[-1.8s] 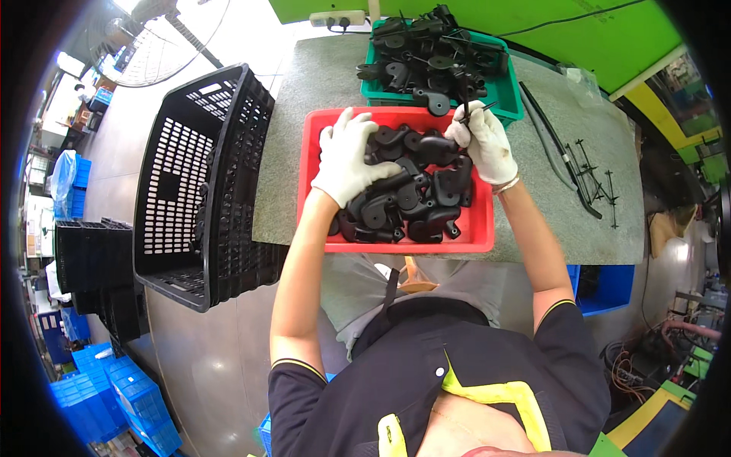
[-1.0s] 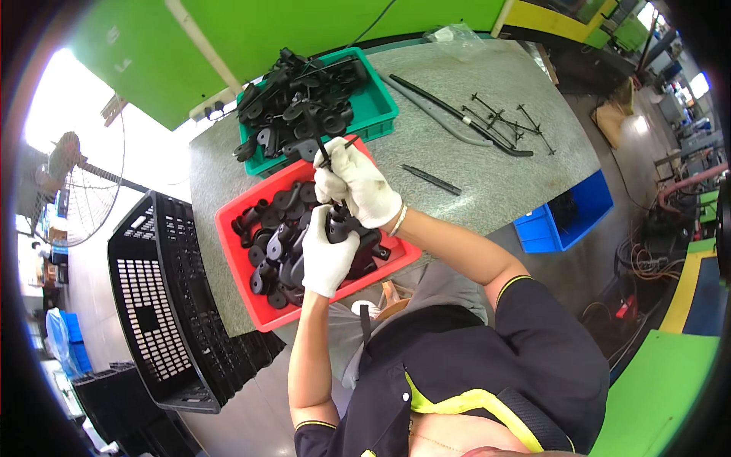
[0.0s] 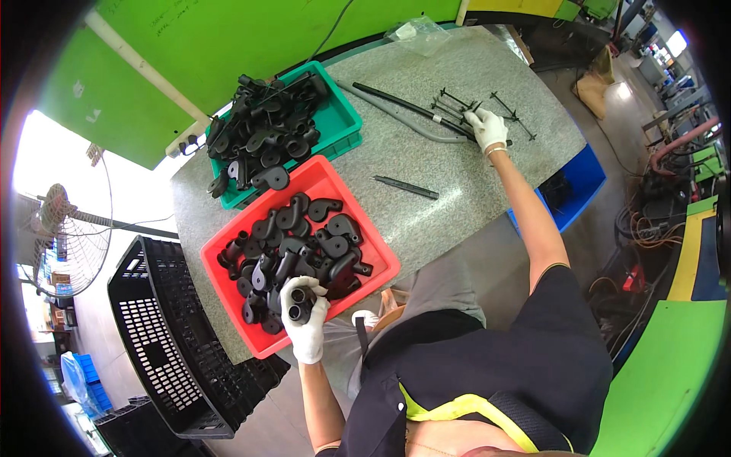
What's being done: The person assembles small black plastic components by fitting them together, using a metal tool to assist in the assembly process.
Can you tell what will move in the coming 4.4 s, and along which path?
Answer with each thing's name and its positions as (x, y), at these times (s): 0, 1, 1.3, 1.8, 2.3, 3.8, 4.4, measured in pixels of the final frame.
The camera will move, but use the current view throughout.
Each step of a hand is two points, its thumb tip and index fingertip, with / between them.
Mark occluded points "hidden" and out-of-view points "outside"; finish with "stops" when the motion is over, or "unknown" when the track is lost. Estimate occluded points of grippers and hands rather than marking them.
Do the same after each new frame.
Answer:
long bent black tube: (432, 115) (441, 105) (455, 111) (399, 227) (391, 242) (399, 332) (398, 343)
black plastic wheel housing: (300, 304) (297, 292) (286, 307) (277, 275) (272, 293) (335, 361) (327, 366)
left hand: (323, 302)/(308, 280) (314, 287)/(298, 271) (301, 298)/(283, 284) (291, 273)/(272, 262) (281, 297)/(264, 284) (320, 352)/(323, 350) (309, 361)/(309, 352)
right hand: (465, 115)/(472, 119) (458, 112)/(461, 106) (483, 128)/(481, 121) (461, 223)/(460, 220) (452, 233)/(453, 229) (461, 303)/(456, 295) (456, 320)/(452, 315)

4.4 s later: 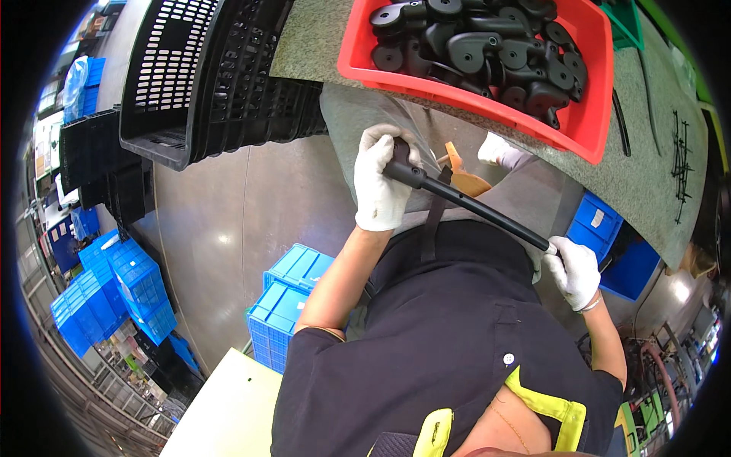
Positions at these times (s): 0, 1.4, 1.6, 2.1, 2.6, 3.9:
long bent black tube: (497, 219) (484, 225) (573, 216) (657, 146) (658, 138) hidden
black plastic wheel housing: (401, 166) (379, 169) (316, 147) (419, 77) (487, 52) hidden
left hand: (388, 140)/(394, 131) (360, 142)/(370, 140) (272, 124)/(289, 113) (416, 69)/(411, 46) (494, 53)/(493, 34) (519, 85)/(520, 69)
right hand: (547, 256)/(551, 248) (542, 262)/(546, 257) (589, 239)/(591, 238) (658, 160)/(661, 163) (664, 157)/(669, 153) unknown

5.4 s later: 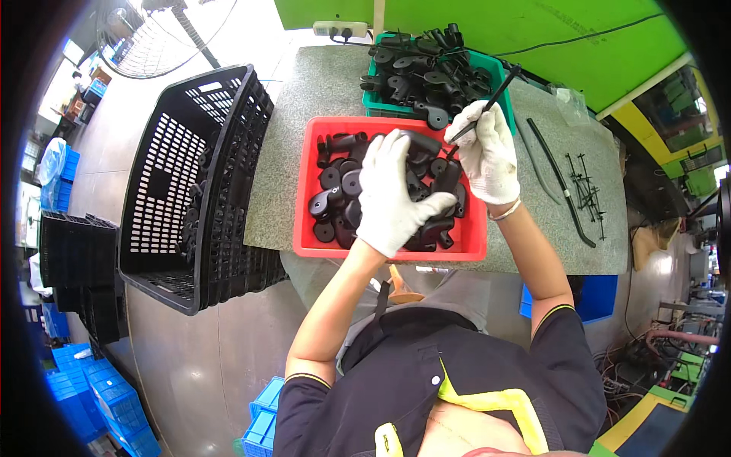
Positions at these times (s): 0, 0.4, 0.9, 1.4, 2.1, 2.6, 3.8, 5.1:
thin black plastic sprue: (484, 111) (474, 122) (524, 138) (587, 185) hidden hidden hidden hidden
thin black plastic sprue: hidden hidden hidden hidden (388, 44) (421, 37) (400, 176) (422, 141)
black plastic wheel housing: (420, 146) (409, 190) (427, 209) hidden hidden hidden hidden hidden
left hand: (443, 197)/(407, 138) (422, 195)/(415, 167) (440, 228)/(430, 206) (432, 220)/(427, 178) (421, 228)/(401, 195) (434, 224)/(409, 190) (365, 185)/(353, 158) (395, 169)/(372, 160)
right hand: (485, 110)/(469, 113) (478, 131)/(457, 137) (518, 140)/(509, 137) (589, 188)/(589, 184) (399, 50)/(407, 47) (417, 41)/(428, 42) (416, 179)/(412, 174) (432, 147)/(423, 151)

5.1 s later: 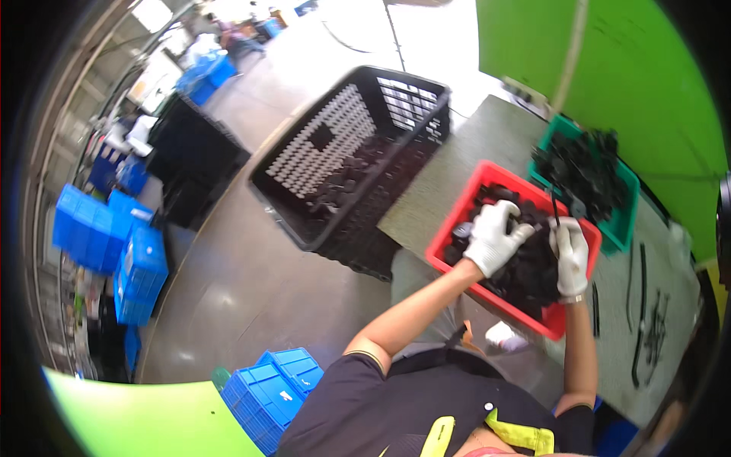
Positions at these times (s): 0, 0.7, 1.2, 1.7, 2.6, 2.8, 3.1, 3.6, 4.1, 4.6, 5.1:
black pen-shaped deburring tool: (595, 311) (595, 311) (595, 311) (595, 311) (595, 311) (595, 311) (595, 311) (595, 311) (595, 296) (596, 294) (601, 295)
thin black plastic sprue: (556, 217) (604, 214) (589, 225) (653, 327) hidden hidden hidden hidden hidden hidden hidden
black plastic wheel housing: hidden (547, 239) (526, 249) (499, 256) (476, 248) (492, 245) (521, 246) (485, 241) (494, 262) (490, 267) (479, 278)
left hand: (526, 230)/(513, 214) (555, 261)/(551, 222) (534, 266)/(535, 255) (510, 269)/(511, 245) (488, 263)/(487, 234) (501, 262)/(503, 232) (525, 258)/(529, 226) (496, 251)/(499, 228) (483, 240)/(499, 244) (471, 243)/(490, 253) (467, 251)/(489, 249)
right hand: (561, 225)/(554, 225) (609, 219)/(596, 211) (596, 229)/(585, 224) (645, 328)/(649, 328) (636, 346)/(642, 340) (638, 349)/(646, 341) (641, 354)/(648, 348) (632, 338)/(639, 334) (597, 308)/(606, 300) stops

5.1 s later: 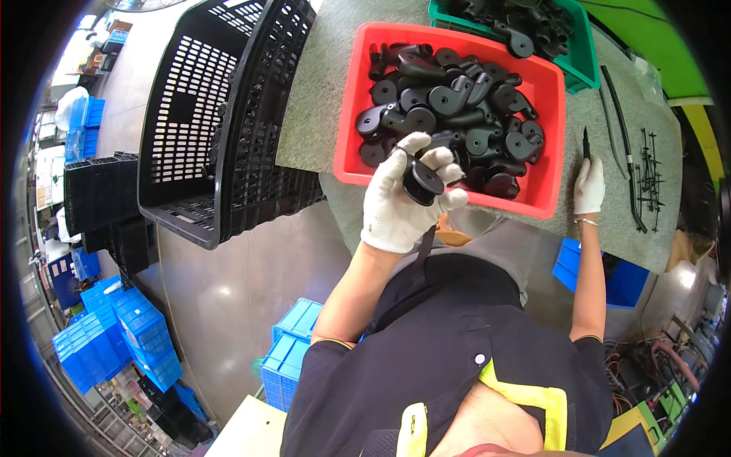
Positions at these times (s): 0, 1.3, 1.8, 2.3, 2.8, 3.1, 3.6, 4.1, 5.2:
black pen-shaped deburring tool: (586, 151) (541, 200) (540, 206) (564, 241) (579, 266) (582, 263) (532, 244) (519, 222) (511, 216)
black plastic wheel housing: (421, 181) (490, 199) (485, 193) (444, 189) (435, 190) (437, 196) (460, 204) (449, 193) (464, 192)
left hand: (391, 151)/(421, 137) (468, 171)/(504, 185) (474, 183)/(484, 167) (439, 182)/(443, 157) (412, 173)/(430, 162) (422, 180)/(434, 164) (468, 206)/(465, 180) (462, 203)/(455, 174) (475, 203)/(466, 170)
right hand: (586, 159)/(590, 154) (506, 211)/(519, 195) (507, 210)/(515, 197) (543, 223)/(544, 212) (563, 245)/(564, 235) (575, 246)/(567, 234) (531, 225)/(529, 207) (504, 217)/(501, 189) (499, 224)/(501, 185)

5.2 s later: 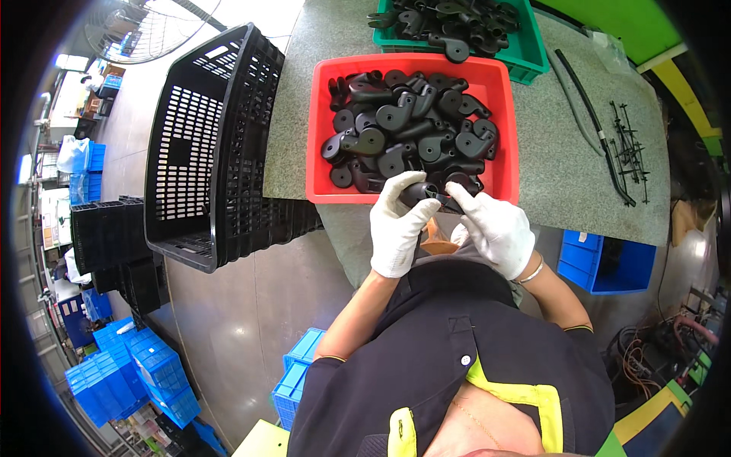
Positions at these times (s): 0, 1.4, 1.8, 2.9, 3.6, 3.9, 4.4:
black pen-shaped deburring tool: (453, 205) (472, 193) (466, 184) (433, 152) (431, 197) stops
black plastic wheel housing: (423, 195) (423, 212) (334, 191) hidden hidden hidden hidden
black plastic wheel housing: hidden hidden hidden (386, 156) (404, 190) stops
left hand: (434, 204)/(421, 175) (387, 191)/(428, 184) (316, 191)/(327, 178) (369, 177)/(366, 156) (415, 196)/(404, 171) (420, 199)/(407, 172) (422, 203)/(411, 178)
right hand: (464, 221)/(453, 182) (472, 203)/(466, 180) (453, 187)/(454, 167) (405, 172)/(411, 163) (437, 212)/(426, 177) (439, 215)/(424, 177) (443, 217)/(424, 179)

